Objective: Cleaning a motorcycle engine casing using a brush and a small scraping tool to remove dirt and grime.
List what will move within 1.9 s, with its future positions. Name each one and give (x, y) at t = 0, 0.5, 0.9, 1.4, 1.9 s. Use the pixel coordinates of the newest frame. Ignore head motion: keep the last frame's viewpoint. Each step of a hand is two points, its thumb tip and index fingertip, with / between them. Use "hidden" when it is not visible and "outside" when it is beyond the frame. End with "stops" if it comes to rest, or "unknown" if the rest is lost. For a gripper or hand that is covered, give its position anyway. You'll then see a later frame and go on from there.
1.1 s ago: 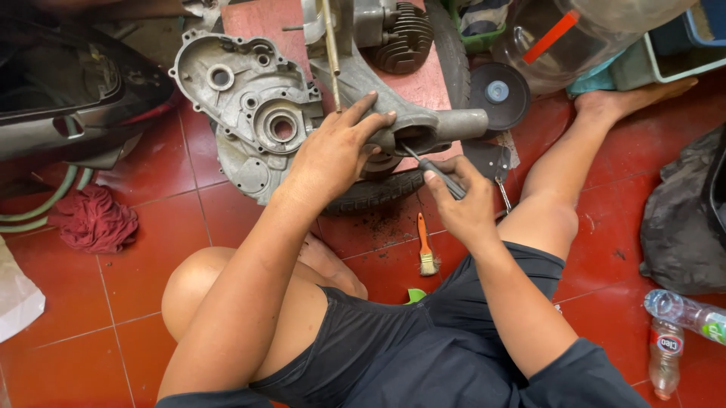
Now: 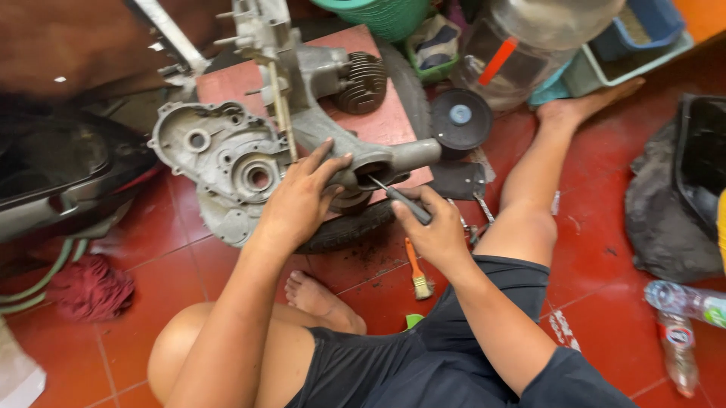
gray-handled scraping tool: (403, 201) (415, 209) (432, 195) (433, 170) (424, 166)
right hand: (395, 207)/(395, 197) (411, 216)/(412, 207) (427, 203)/(428, 190) (432, 176)/(432, 165) (420, 175)/(422, 163)

